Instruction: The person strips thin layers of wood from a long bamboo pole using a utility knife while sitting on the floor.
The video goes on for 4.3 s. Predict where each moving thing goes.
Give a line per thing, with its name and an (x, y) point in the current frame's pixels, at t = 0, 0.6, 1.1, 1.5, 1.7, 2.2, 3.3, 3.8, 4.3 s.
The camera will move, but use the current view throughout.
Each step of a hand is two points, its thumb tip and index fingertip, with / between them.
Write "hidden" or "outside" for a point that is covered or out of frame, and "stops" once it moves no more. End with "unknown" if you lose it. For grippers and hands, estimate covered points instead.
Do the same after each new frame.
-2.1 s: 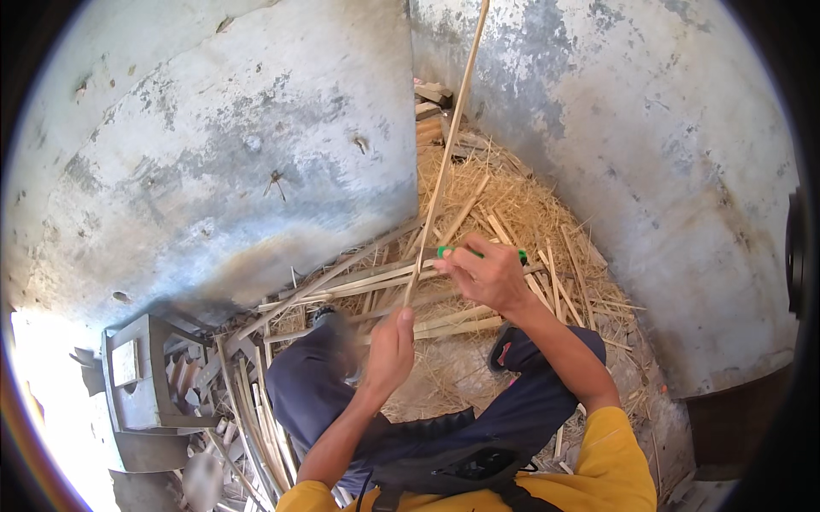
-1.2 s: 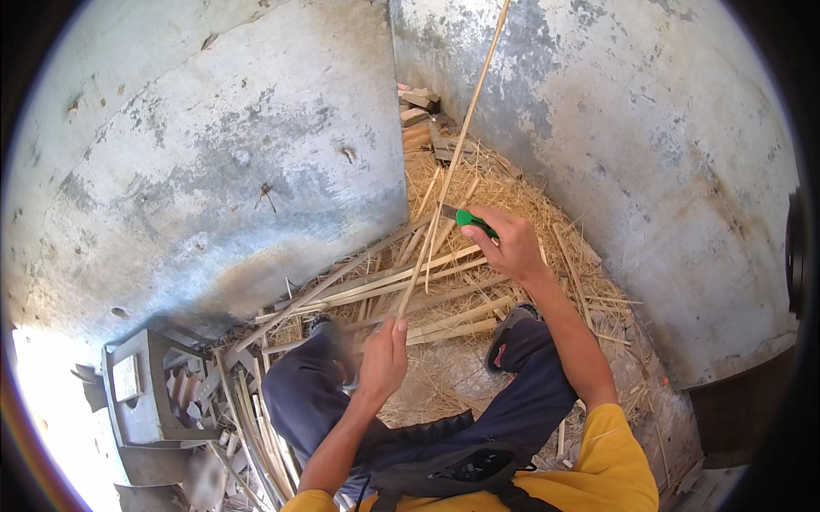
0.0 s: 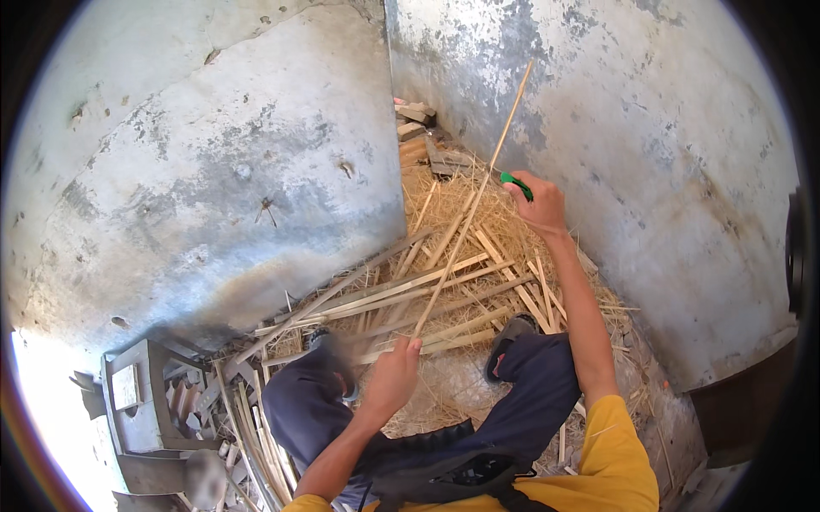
long bamboo strip: (463, 234) (487, 246) (484, 262) (438, 281) (430, 269) (466, 271) (454, 245) (455, 243) (430, 246)
green utility knife: (514, 183) (563, 151) (592, 137) (549, 233) (538, 236) (512, 268) (446, 357) (446, 354) (436, 346)
left hand: (414, 342)/(409, 352) (421, 358)/(409, 364) (398, 384)/(385, 388) (380, 411)/(363, 414) (385, 406)/(366, 409) (409, 398)/(389, 400) (416, 389)/(400, 385) (417, 388)/(399, 385) (409, 388)/(392, 391)
right hand: (504, 182)/(508, 175) (560, 149)/(563, 152) (589, 141)/(589, 142) (541, 239)/(547, 241) (518, 228)/(511, 228) (472, 271)/(466, 250) (433, 376)/(435, 352) (433, 374)/(435, 348) (425, 361)/(429, 337)

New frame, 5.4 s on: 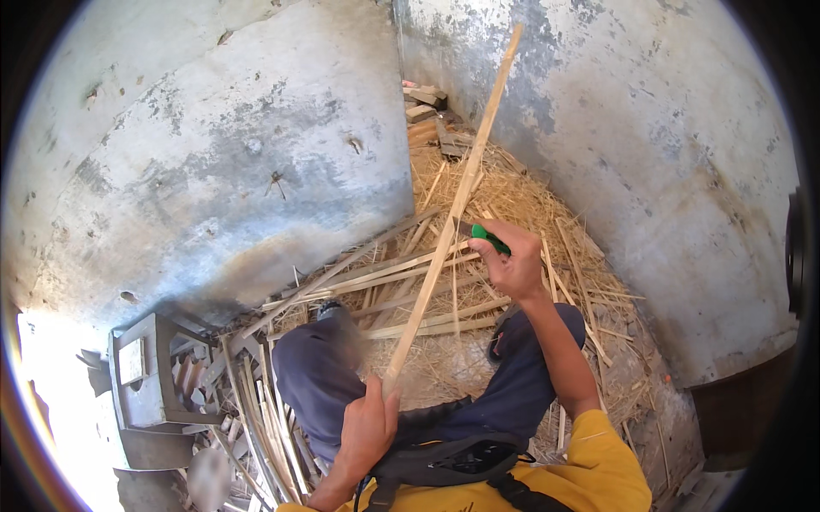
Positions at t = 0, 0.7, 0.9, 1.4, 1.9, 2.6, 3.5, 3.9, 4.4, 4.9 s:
long bamboo strip: (442, 247) (432, 242) (434, 235) (442, 220) (426, 214) (413, 203) (420, 206) (421, 210) (442, 245) (397, 231)
green utility knife: (486, 237) (536, 200) (509, 211) (507, 187) (492, 189) (442, 311) (425, 322) (437, 296) (491, 219) (482, 240)
left hand: (396, 391)/(381, 391) (371, 397)/(374, 419) (366, 390)/(379, 421) (367, 385)/(386, 421) (402, 379)/(396, 372) (398, 354)/(397, 353) (405, 357)/(396, 340) (396, 364)/(392, 357) (401, 398)/(395, 383) (389, 378)/(377, 370)
right hand: (466, 245)/(471, 229) (529, 172)/(515, 178) (494, 186)/(479, 191) (487, 198)/(490, 191) (482, 173)/(477, 181) (428, 326)/(428, 304) (419, 335)/(419, 310) (427, 308)/(430, 287) (483, 217)/(483, 208) (469, 242)/(467, 240)

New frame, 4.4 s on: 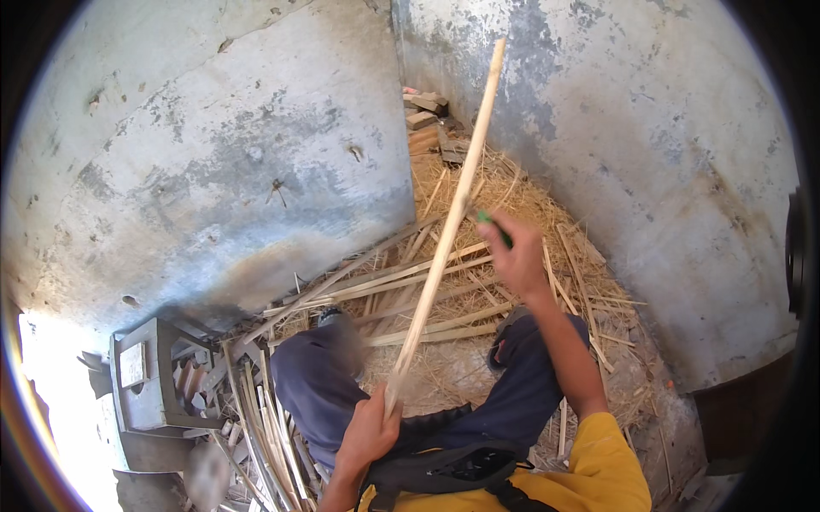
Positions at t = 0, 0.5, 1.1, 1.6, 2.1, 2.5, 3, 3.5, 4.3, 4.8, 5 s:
long bamboo strip: (442, 252) (397, 238) (408, 223) (413, 224) (407, 221) (419, 222) (421, 237) (427, 251) (414, 275) (452, 268) (454, 270)
green utility knife: (491, 227) (482, 247) (416, 332) (421, 329) (418, 330) (438, 290) (450, 271) (450, 270) (524, 219) (494, 232) (492, 239)
left hand: (400, 404)/(395, 389) (388, 384)/(377, 377) (399, 360)/(383, 357) (400, 359)/(385, 356) (400, 359)/(385, 352) (401, 371)/(390, 360) (391, 383)/(382, 368) (392, 392)/(385, 382) (383, 418)/(377, 402) (391, 415)/(381, 395) (391, 401)/(385, 389)
right hand: (483, 225)/(482, 215) (468, 250)/(467, 247) (410, 345)/(413, 322) (414, 345)/(418, 321) (412, 343)/(415, 322) (428, 305)/(432, 288) (437, 280)/(443, 264) (440, 275)/(446, 259) (510, 188)/(497, 196) (479, 215)/(459, 207) (476, 227)/(456, 215)

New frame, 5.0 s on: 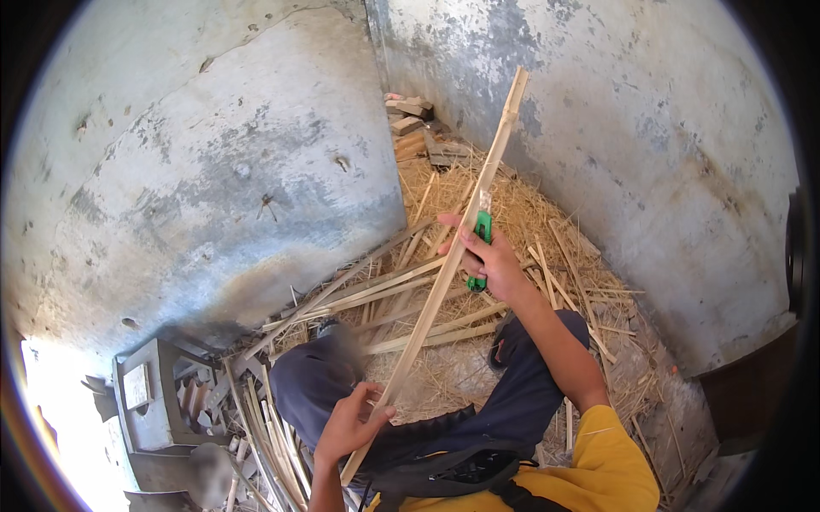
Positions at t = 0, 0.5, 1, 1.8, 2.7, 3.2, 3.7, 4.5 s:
long bamboo strip: (445, 274) (452, 276) (459, 287) (486, 313) (379, 263) (409, 240) stops
green utility knife: (480, 241) (489, 241) (516, 233) (552, 224) (484, 234) (416, 325) (413, 334) (410, 335)
left hand: (391, 408)/(385, 396) (389, 386)/(402, 403) (379, 401)/(395, 428) (369, 422)/(381, 450) (356, 382)/(371, 383) (385, 362)/(382, 352) stops
right hand: (463, 230)/(443, 220) (473, 225)/(456, 219) (524, 198)/(495, 192) (558, 193)/(551, 191) (479, 242)/(469, 236) (408, 338)/(410, 316) (406, 348)/(409, 326) (404, 348)/(406, 326)

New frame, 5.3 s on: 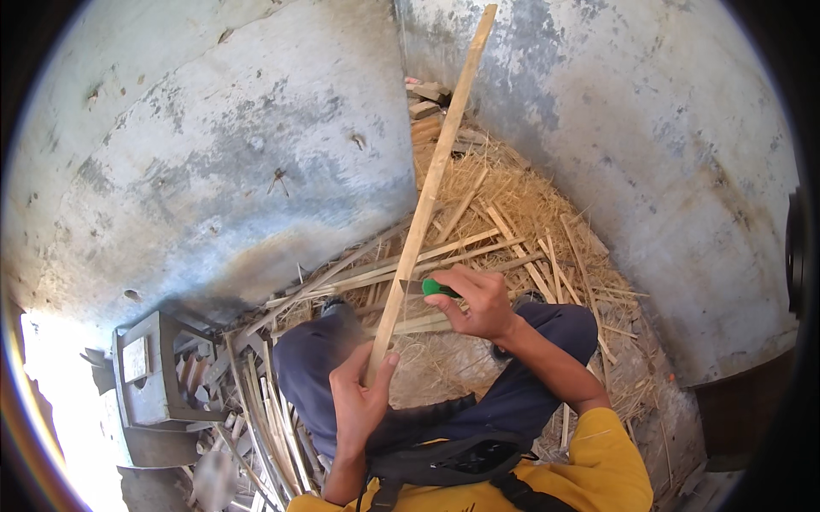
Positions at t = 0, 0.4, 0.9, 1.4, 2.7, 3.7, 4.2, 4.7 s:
long bamboo strip: (416, 233) (426, 250) (435, 271) (429, 269) (424, 230) (415, 222) stops
green utility knife: (436, 288) (459, 261) (498, 206) (513, 219) (428, 307) (412, 326) (413, 315) (421, 299)
left hand: (394, 355)/(389, 344) (394, 373)/(389, 364) (388, 400)/(381, 390) (385, 395)/(391, 387) (389, 360)/(388, 383) (391, 349)/(394, 368) (388, 350)/(392, 369) (388, 357)/(389, 373)
right hand: (428, 298)/(436, 279) (450, 267)/(455, 250) (488, 211)/(489, 202) (497, 204)/(482, 203) (421, 319)/(429, 293) (408, 339)/(412, 324) (412, 328)/(413, 313) (423, 307)/(425, 294)

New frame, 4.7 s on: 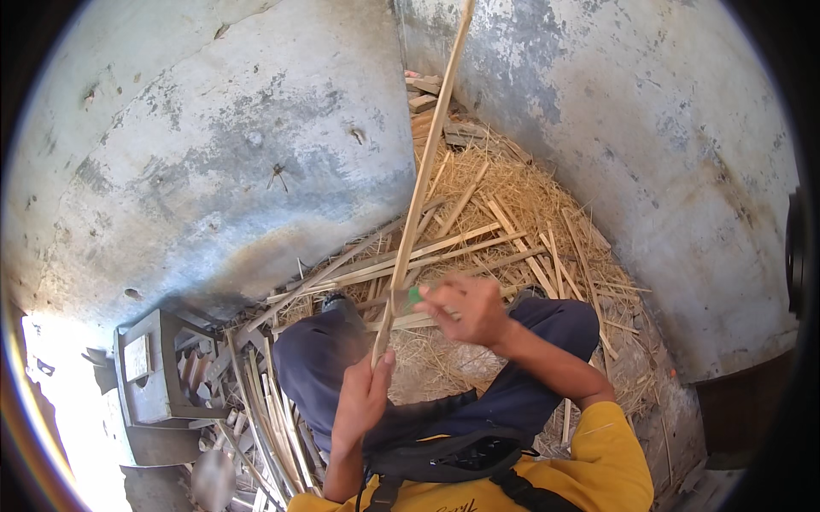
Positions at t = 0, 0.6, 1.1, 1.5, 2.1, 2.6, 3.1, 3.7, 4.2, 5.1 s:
long bamboo strip: (414, 218) (420, 224) (426, 223) (430, 229) (429, 234) (425, 236) (420, 245) (414, 257) (419, 256) (425, 261)
green utility knife: (420, 296) (437, 273) (441, 276) (437, 285) (437, 276) (434, 268) (455, 235) (466, 189) (479, 204) (493, 190)
left hand: (388, 354)/(389, 370) (384, 367)/(383, 386) (387, 367)/(384, 384) (390, 368)/(386, 381) (394, 372)/(390, 380) (390, 373)/(386, 381) (384, 385)/(382, 390) (376, 394)/(373, 408) (371, 392)/(367, 405) (371, 391)/(358, 398)
right hand: (423, 304)/(424, 290) (433, 285)/(440, 272) (436, 289)/(445, 275) (432, 294)/(441, 279) (433, 287)/(439, 273) (432, 280)/(433, 267) (454, 229)/(459, 222) (457, 192)/(467, 186) (466, 195)/(464, 197) (462, 205)/(460, 201)

